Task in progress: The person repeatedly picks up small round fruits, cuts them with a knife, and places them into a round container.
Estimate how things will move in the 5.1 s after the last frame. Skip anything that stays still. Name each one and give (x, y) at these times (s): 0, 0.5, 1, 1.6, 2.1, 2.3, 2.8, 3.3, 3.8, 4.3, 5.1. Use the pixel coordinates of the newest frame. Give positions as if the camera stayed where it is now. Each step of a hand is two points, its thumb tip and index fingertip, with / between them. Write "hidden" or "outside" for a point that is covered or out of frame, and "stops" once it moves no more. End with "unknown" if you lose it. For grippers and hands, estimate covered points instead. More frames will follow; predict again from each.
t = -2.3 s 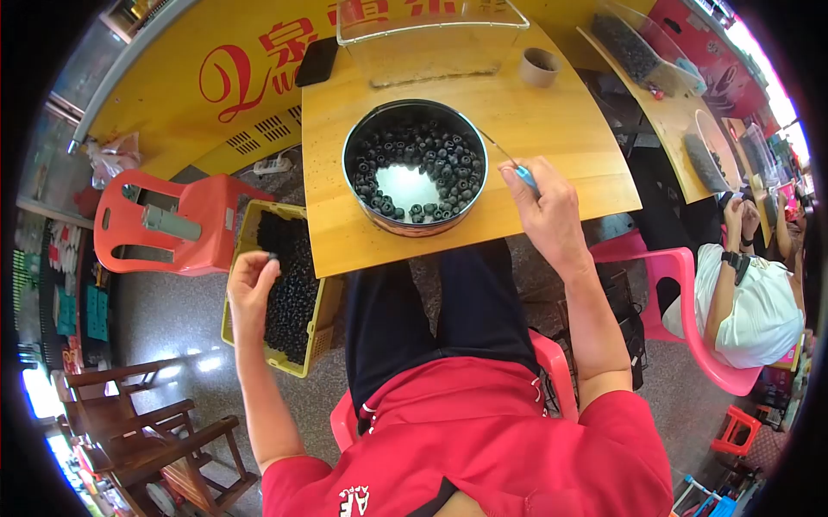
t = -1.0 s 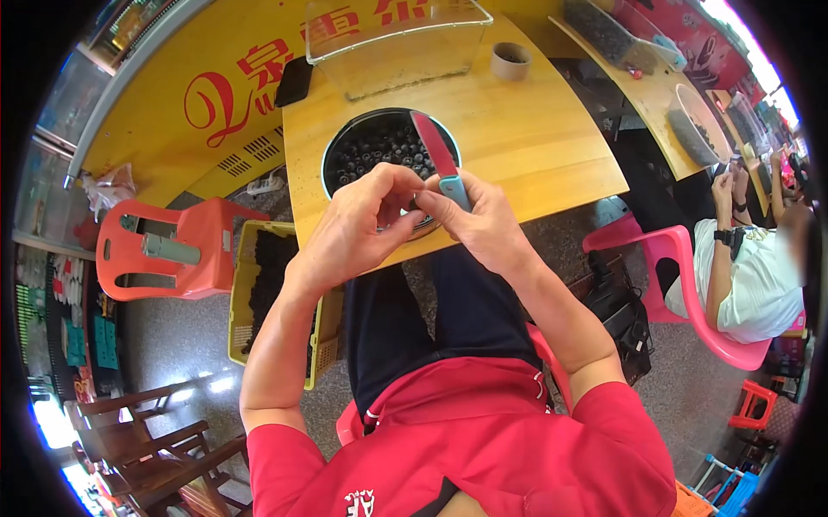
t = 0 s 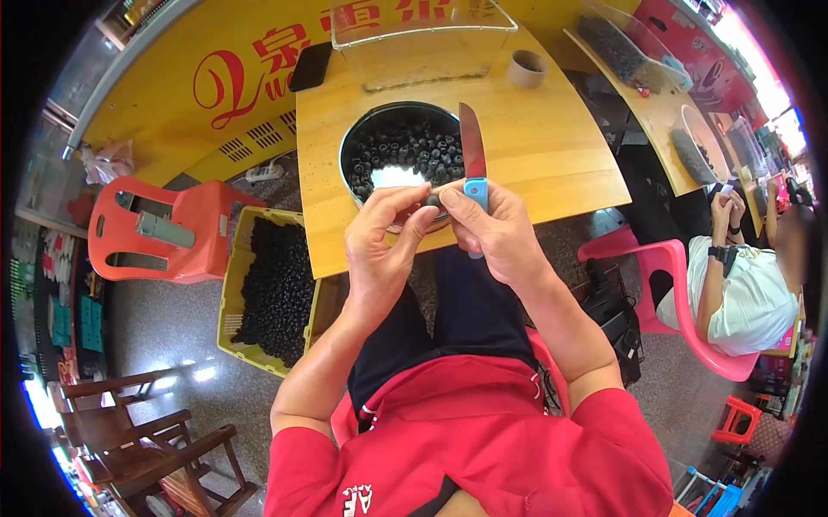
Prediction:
knife with blue handle: (475, 173) (439, 209) (437, 211) (468, 184) (444, 194) (493, 168) (507, 167) (510, 171) (494, 163) (490, 164) (452, 201)
small dark round fruit: (433, 200) (424, 205) (425, 206) (423, 220) (417, 237) (319, 248) hidden hidden hidden hidden hidden
small dark round fruit: hidden hidden hidden hidden hidden hidden hidden hidden (460, 178) (452, 195) (437, 195)
left hand: (431, 212)/(428, 191) (421, 213)/(419, 202) (421, 217)/(421, 200) (419, 231)/(420, 218) (413, 250)/(414, 231) (323, 257)/(317, 245) (381, 198)/(382, 188) (418, 204)/(421, 196) (458, 185)/(455, 167) (452, 207)/(449, 187) (435, 206)/(435, 193)
right hand: (452, 193)/(444, 201) (443, 223)/(450, 208) (446, 222)/(450, 207) (457, 202)/(464, 194) (434, 216)/(423, 224) (477, 186)/(466, 194) (495, 179)/(489, 186) (501, 186)/(495, 191) (476, 180)/(468, 183) (468, 192)/(461, 194) (461, 210)/(464, 196)

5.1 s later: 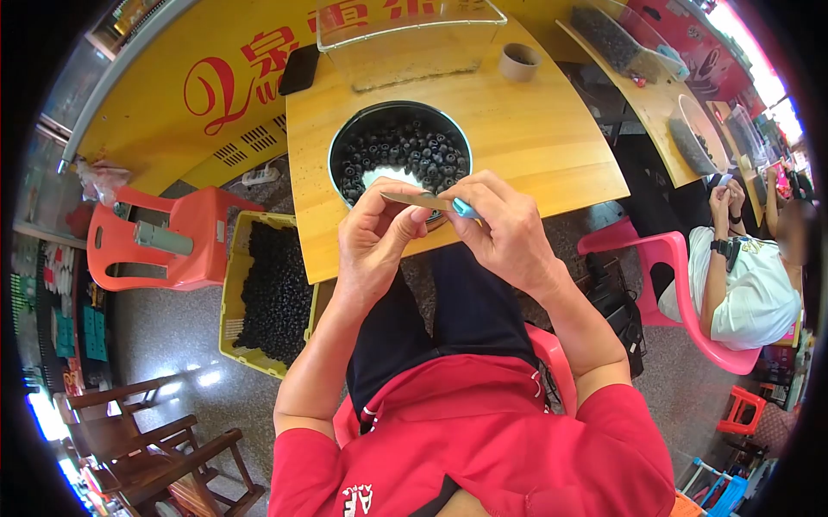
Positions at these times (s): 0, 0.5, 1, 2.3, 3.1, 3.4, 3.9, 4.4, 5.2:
knife with blue handle: (441, 204) (458, 169) (501, 149) (473, 169) (472, 176) (452, 191) (439, 213) (496, 156) (538, 145)
small dark round fruit: (426, 199) (408, 255) hidden hidden hidden hidden hidden hidden hidden
small dark round fruit: hidden hidden hidden (438, 199) (439, 207) (430, 203) (429, 206) (293, 237) hidden
left hand: (424, 210)/(423, 196) (405, 267)/(406, 253) (254, 269)/(250, 261) (440, 216)/(437, 190) (434, 220)/(434, 204) (423, 212)/(423, 202) (424, 219)/(422, 204) (293, 245)/(289, 238) (434, 177)/(434, 162)
right hand: (451, 213)/(454, 198) (469, 179)/(472, 172) (495, 159)/(502, 161) (452, 199)/(441, 195) (456, 199)/(452, 208) (454, 206)/(456, 203) (454, 219)/(451, 204) (494, 168)/(499, 165) (523, 161)/(521, 177)

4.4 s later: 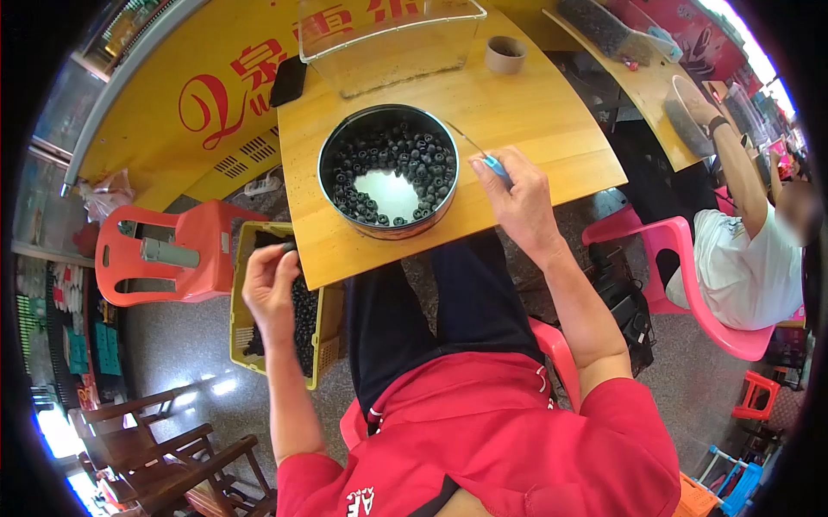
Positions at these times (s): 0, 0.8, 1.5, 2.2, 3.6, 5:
knife with blue handle: (481, 153) (524, 138) (451, 143) (452, 136) (408, 159) (477, 138)
small dark round fruit: hidden hidden (418, 174) (420, 175) (391, 160) hidden
left hand: (289, 255)/(284, 248) (424, 178)/(423, 163) (423, 190)/(420, 166) (413, 187)/(406, 175) (389, 163)/(396, 159) (403, 159)/(400, 148)
right hand: (479, 165)/(486, 162) (510, 156)/(509, 172) (431, 174)/(428, 175) (434, 164)/(427, 176) (428, 167)/(427, 152) (477, 154)/(478, 158)

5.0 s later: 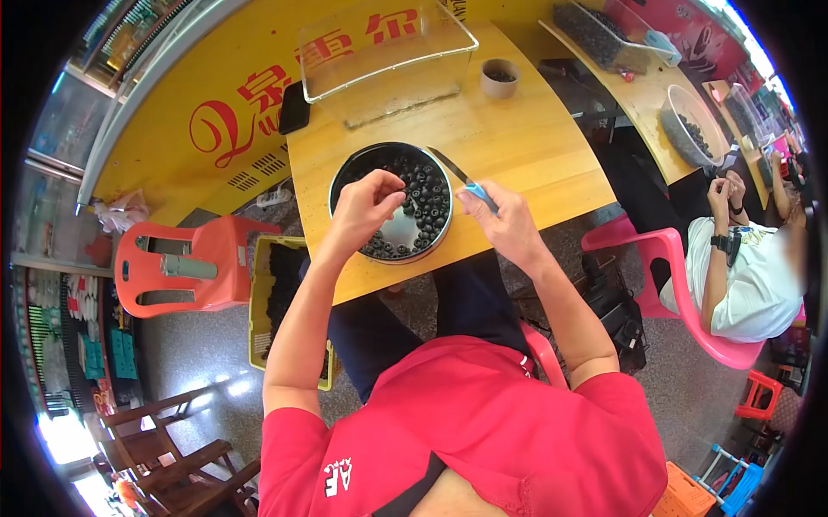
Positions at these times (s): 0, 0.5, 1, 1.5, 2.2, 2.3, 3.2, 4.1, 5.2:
knife with blue handle: (466, 181) (420, 179) (424, 177) (398, 213) (427, 187) (439, 177) (458, 189) (424, 181) (423, 181)
small dark round fruit: hidden (397, 208) (394, 212) (383, 212) (363, 238) (329, 240) hidden hidden hidden
left hand: (402, 198)/(400, 187) (396, 221)/(390, 203) (394, 223)/(389, 210) (382, 223)/(380, 213) (359, 246)/(359, 235) (327, 248)/(323, 239) (394, 216)/(398, 204) (400, 224)/(397, 205) (401, 224)/(396, 211)
right hand: (465, 198)/(467, 198) (408, 205)/(405, 212) (405, 204)/(404, 210) (404, 227)/(410, 216) (437, 198)/(442, 191) (444, 193)/(453, 188) (461, 205)/(470, 204) (406, 210)/(407, 212) (407, 207)/(407, 211)

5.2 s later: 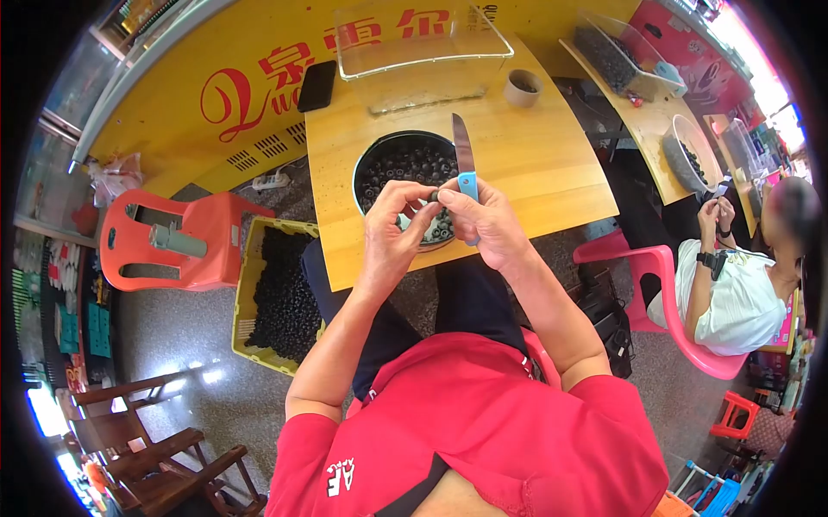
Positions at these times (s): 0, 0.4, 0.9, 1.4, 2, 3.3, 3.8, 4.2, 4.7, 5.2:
knife with blue handle: (466, 168) (469, 169) (476, 168) (445, 204) (448, 199) (431, 208) (463, 175) (449, 182) stops
small dark round fruit: (433, 196) (443, 205) (446, 204) (432, 197) (428, 210) (418, 204) (416, 211) (425, 210) stops
left hand: (435, 208)/(432, 195) (442, 213)/(439, 203) (446, 212)/(444, 204) (429, 206)/(426, 194) (424, 219)/(424, 206) (420, 215)/(416, 202) (413, 221)/(413, 209) (425, 224)/(421, 208) (428, 226)/(425, 213) (426, 216)/(427, 206)
right hand: (449, 190)/(445, 195) (457, 195)/(455, 201) (462, 196)/(458, 204) (453, 215)/(461, 202) (462, 207)/(465, 198) (444, 219)/(449, 203) (461, 190)/(471, 188) (442, 204)/(429, 213) (446, 204)/(441, 222) (445, 204)/(429, 210)

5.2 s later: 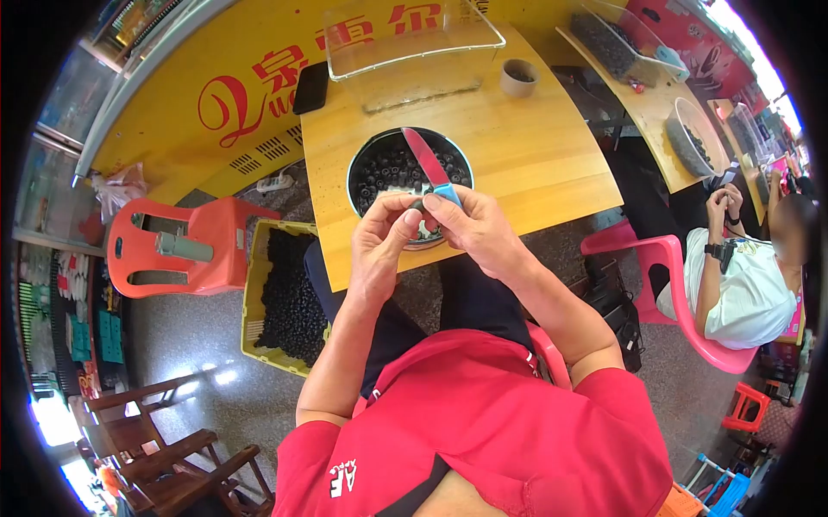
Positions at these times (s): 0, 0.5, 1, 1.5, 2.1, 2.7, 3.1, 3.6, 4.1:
knife with blue handle: (439, 180) (421, 207) (423, 203) (429, 182) (434, 166) (510, 155) (514, 165) (468, 173) (477, 170)
left hand: (416, 214)/(418, 204) (397, 206)/(406, 200) (405, 205)/(414, 195) (401, 210)/(407, 201) (407, 212)/(410, 203) (285, 271)/(274, 259) (424, 204)/(417, 201) (441, 209)/(435, 195) (442, 217)/(435, 202)
right hand: (433, 201)/(418, 208) (435, 213)/(440, 203) (442, 208)/(443, 199) (444, 196)/(448, 187) (422, 190)/(417, 199) (497, 166)/(491, 173) (505, 181)/(501, 188) (459, 193)/(453, 201) (452, 202)/(453, 207)

